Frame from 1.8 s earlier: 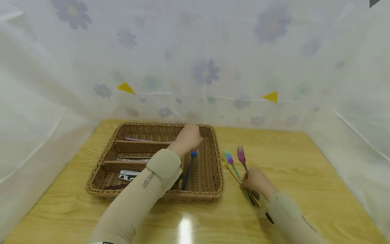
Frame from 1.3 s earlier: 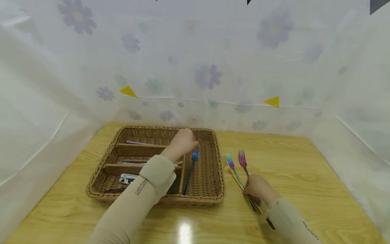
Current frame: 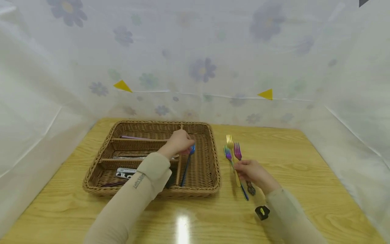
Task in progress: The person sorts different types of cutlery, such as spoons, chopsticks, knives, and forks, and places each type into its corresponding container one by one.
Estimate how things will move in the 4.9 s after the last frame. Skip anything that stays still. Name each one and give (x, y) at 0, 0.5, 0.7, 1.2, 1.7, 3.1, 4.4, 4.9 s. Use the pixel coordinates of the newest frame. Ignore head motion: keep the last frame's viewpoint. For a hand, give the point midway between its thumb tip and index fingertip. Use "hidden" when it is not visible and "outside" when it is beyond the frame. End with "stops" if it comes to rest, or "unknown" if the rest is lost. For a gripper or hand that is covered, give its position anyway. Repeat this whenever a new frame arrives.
gold fork: (234, 161) (226, 152) (220, 151) (210, 150) (201, 146) (197, 169) (197, 164) (197, 164)
rainbow fork with plain handle: (236, 173) (236, 173) (236, 173) (236, 173) (236, 173) (236, 173) (232, 170) (232, 166)
left hand: (194, 147) (202, 144) (206, 143) (211, 141) (203, 137) (201, 149) (192, 144) (189, 144)
right hand: (235, 167) (226, 159) (221, 158) (212, 156) (210, 153) (227, 153) (243, 186) (236, 177)

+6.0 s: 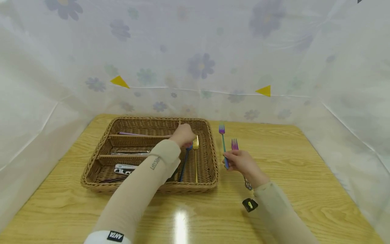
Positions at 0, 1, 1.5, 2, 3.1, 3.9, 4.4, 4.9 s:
rainbow fork with plain handle: (224, 146) (207, 145) (203, 146) (194, 152) (190, 165) (193, 159) stops
purple fork with ornate handle: (236, 148) (236, 148) (236, 148) (236, 148) (236, 148) (236, 148) (253, 162) (249, 150)
left hand: (196, 139) (208, 135) (204, 136) (197, 142) (196, 139) (187, 133) stops
right hand: (226, 154) (208, 156) (204, 157) (210, 155) (230, 159) (251, 180) (250, 182) (239, 166)

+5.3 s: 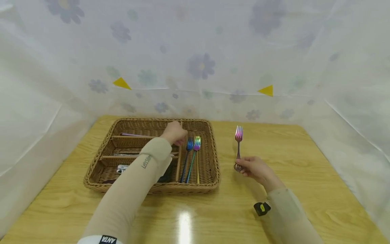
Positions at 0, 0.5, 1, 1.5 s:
purple fork with ornate handle: (238, 148) (229, 145) (219, 144) hidden
left hand: (187, 135) (196, 133) (208, 136) unknown
right hand: (236, 161) (228, 163) (218, 163) unknown

